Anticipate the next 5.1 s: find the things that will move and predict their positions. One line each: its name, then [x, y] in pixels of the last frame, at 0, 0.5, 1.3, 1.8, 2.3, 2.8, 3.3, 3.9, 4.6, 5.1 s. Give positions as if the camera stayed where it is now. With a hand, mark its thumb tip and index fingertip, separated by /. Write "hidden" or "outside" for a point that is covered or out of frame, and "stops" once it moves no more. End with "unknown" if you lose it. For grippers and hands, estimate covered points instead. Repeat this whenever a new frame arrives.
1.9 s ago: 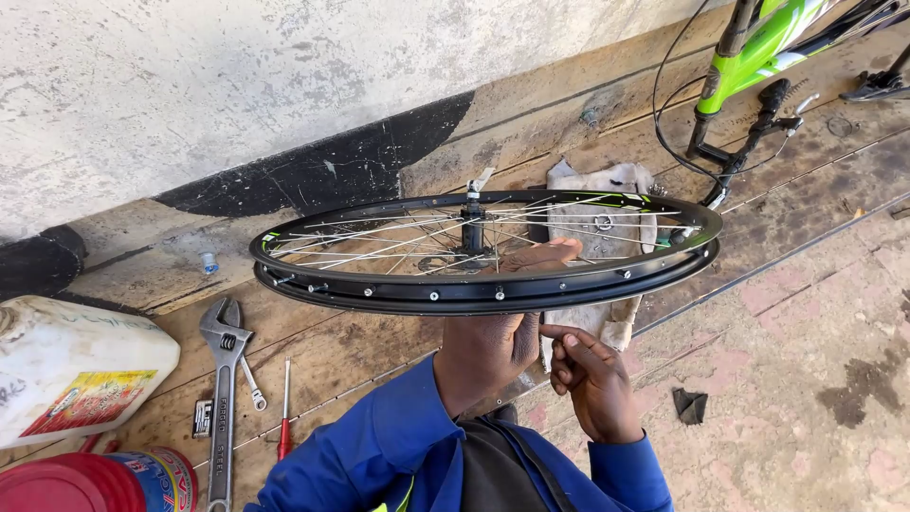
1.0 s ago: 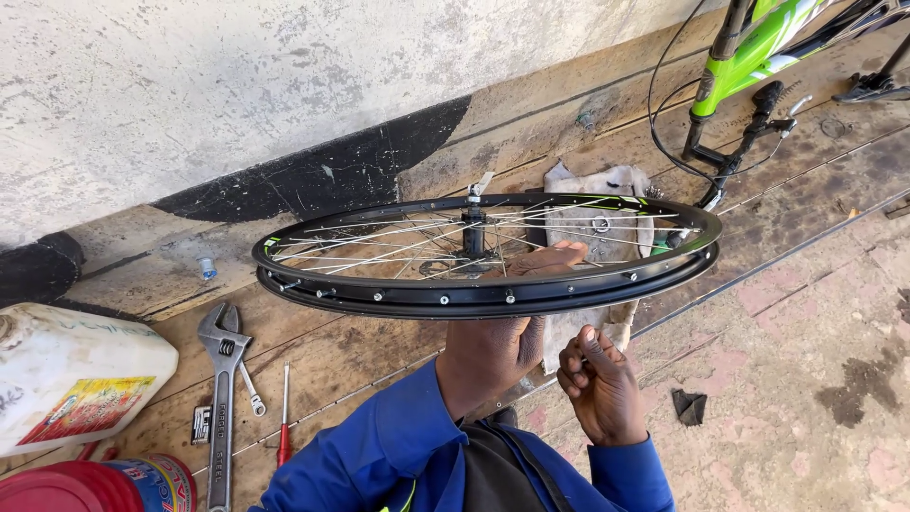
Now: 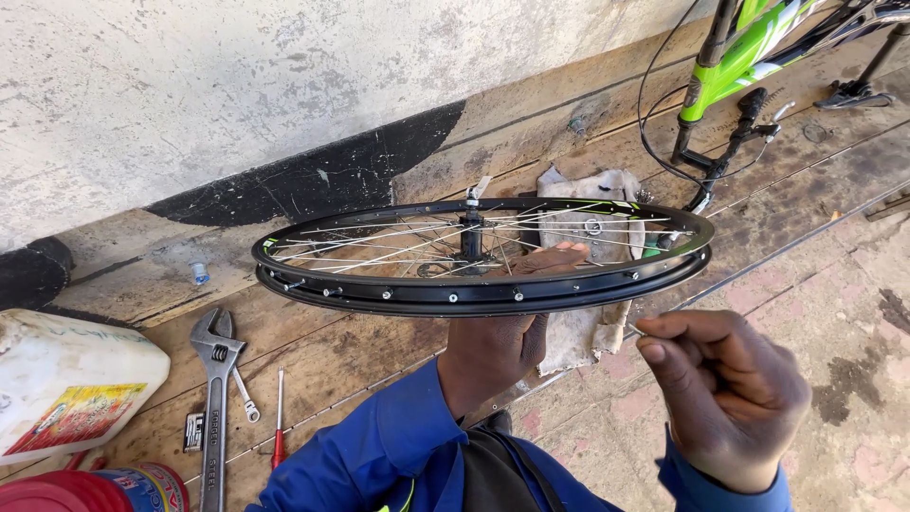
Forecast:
black spoked bicycle wheel: [475, 253] [457, 251] [455, 250] [456, 252] [452, 252] [451, 250] [452, 251] [458, 246] stops
left hand: [547, 295]/[586, 269] [553, 295]/[576, 264] [551, 292]/[575, 255] [551, 292]/[575, 255] [546, 289]/[572, 257] [554, 287]/[577, 254] [557, 291]/[582, 253] [561, 287]/[588, 252] [564, 286]/[579, 242] [571, 284]/[588, 260]
right hand: [643, 336]/[655, 325] [609, 282]/[593, 276] [606, 274]/[576, 272] [611, 282]/[593, 283] [603, 282]/[594, 272] [606, 278]/[598, 268] [615, 276]/[602, 271] [617, 275]/[603, 270] [604, 270]/[631, 262] [601, 279]/[602, 258]

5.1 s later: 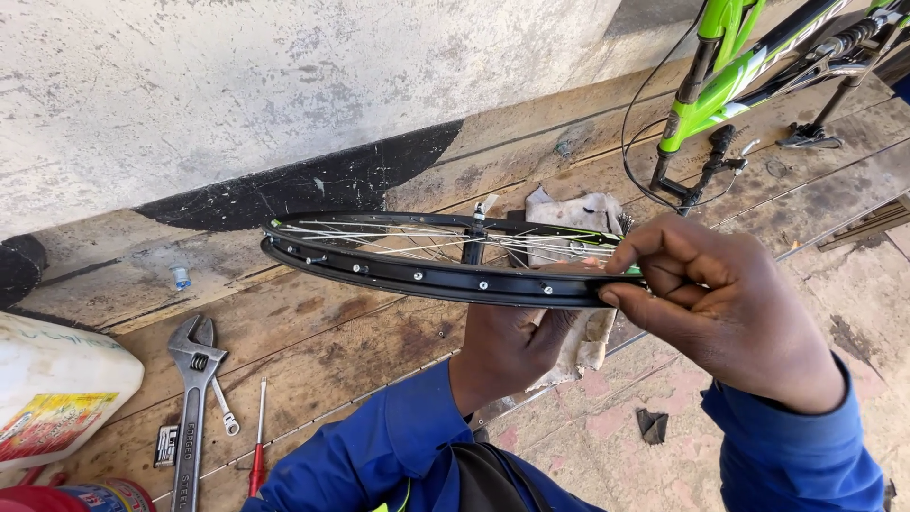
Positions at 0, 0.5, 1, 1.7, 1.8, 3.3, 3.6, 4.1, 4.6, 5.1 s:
left hand: [583, 301]/[599, 279] [577, 285]/[587, 271] [571, 272]/[579, 267] [564, 247]/[568, 263] [564, 242]/[568, 265] [565, 247]/[574, 283] [567, 267]/[569, 271] [563, 269]/[568, 265] [562, 265]/[564, 267] [559, 257]/[567, 286]
right hand: [611, 297]/[612, 277] [597, 281]/[607, 273] [599, 287]/[596, 268] [578, 263]/[596, 238] [583, 269]/[601, 243] [576, 283]/[608, 252] [584, 287]/[611, 266] [576, 293]/[611, 275] stops

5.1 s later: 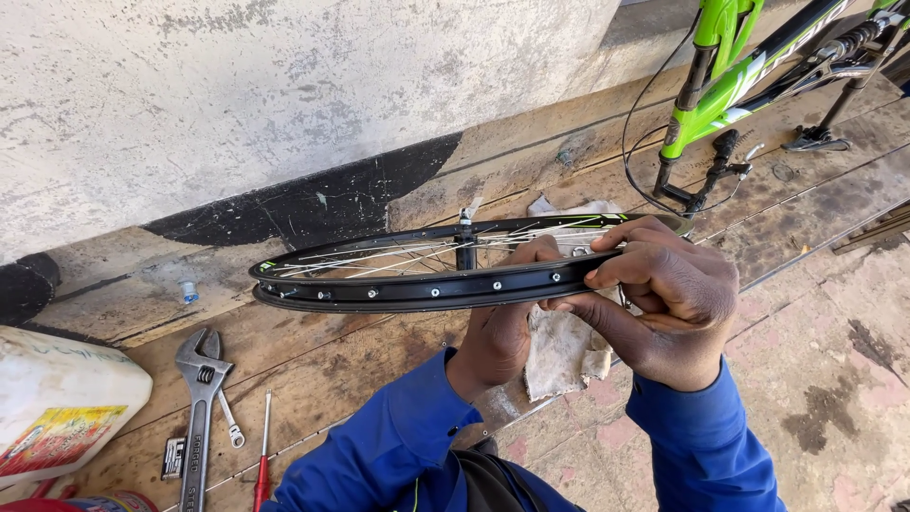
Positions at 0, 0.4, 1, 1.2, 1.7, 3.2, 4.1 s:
black spoked bicycle wheel: [466, 259] [468, 258] [468, 259] [468, 258] [468, 259] [488, 231] [561, 206]
left hand: [545, 272]/[556, 300] [549, 268]/[550, 302] [551, 274]/[555, 278] [547, 268]/[563, 293] [548, 272]/[559, 303] [566, 263]/[587, 262] [702, 256]/[686, 272]
right hand: [557, 304]/[597, 288] [561, 302]/[600, 285] [559, 300]/[602, 285] [560, 303]/[600, 283] [561, 307]/[603, 290] [595, 269]/[634, 248] [708, 295]/[731, 292]

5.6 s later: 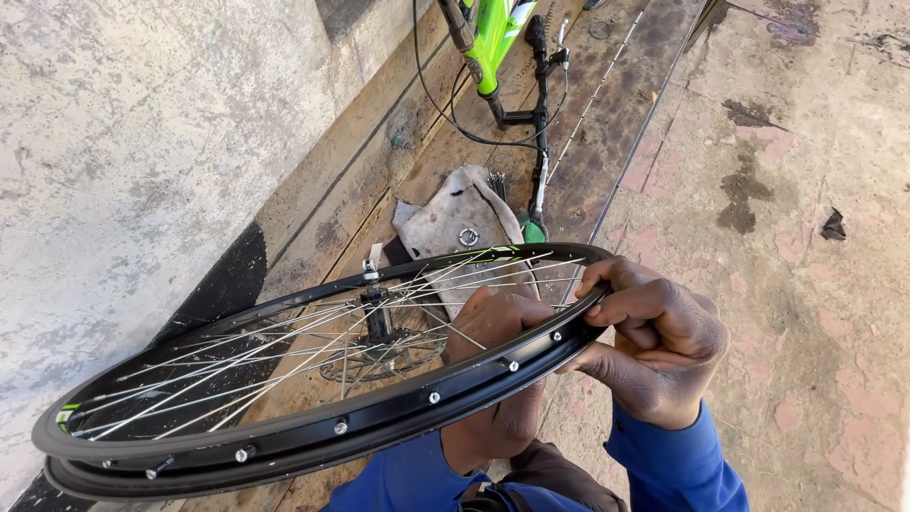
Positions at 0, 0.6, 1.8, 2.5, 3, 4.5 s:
black spoked bicycle wheel: [370, 341] [368, 343] [382, 315] [391, 302] [405, 294] [426, 318]
left hand: [556, 329]/[563, 341] [542, 334]/[552, 331] [569, 261]/[591, 254] [588, 211]/[603, 213] [609, 209]/[602, 203] [575, 233]/[592, 218]
right hand: [568, 367]/[599, 324] [564, 364]/[598, 321] [590, 249]/[607, 222] [613, 208]/[615, 191] [629, 206]/[628, 188] [599, 235]/[606, 231]

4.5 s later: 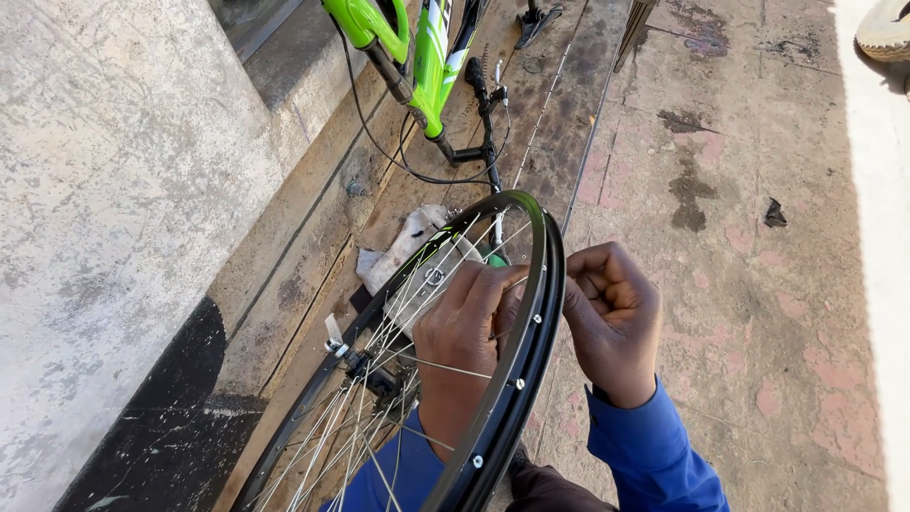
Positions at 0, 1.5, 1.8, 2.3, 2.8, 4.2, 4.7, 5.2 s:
black spoked bicycle wheel: [387, 384] [409, 384] [406, 384] [399, 390] [398, 391] [397, 388] [401, 381] [404, 377]
left hand: [522, 280]/[535, 266] [540, 306]/[568, 273] [532, 304]/[569, 274] [523, 313]/[555, 293] [524, 306]/[551, 306] [525, 316]/[544, 300] [516, 323]/[544, 299] [526, 307]/[548, 286]
right hand: [548, 276]/[555, 269] [594, 267]/[615, 243] [592, 267]/[592, 256] [577, 282]/[584, 269] [575, 285]/[585, 267] unknown

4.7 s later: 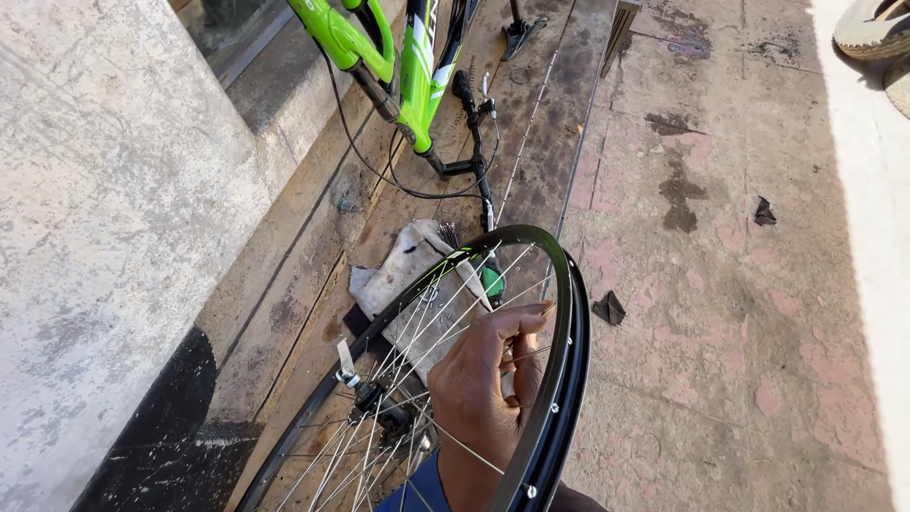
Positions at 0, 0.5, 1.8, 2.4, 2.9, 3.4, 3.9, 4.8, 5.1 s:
left hand: [511, 345]/[539, 321] [521, 329]/[542, 306] [528, 335]/[567, 308] [529, 332]/[567, 307] [530, 331]/[566, 306] [546, 328]/[558, 307] [549, 337]/[564, 315] [553, 334]/[570, 316] [558, 328]/[575, 305]

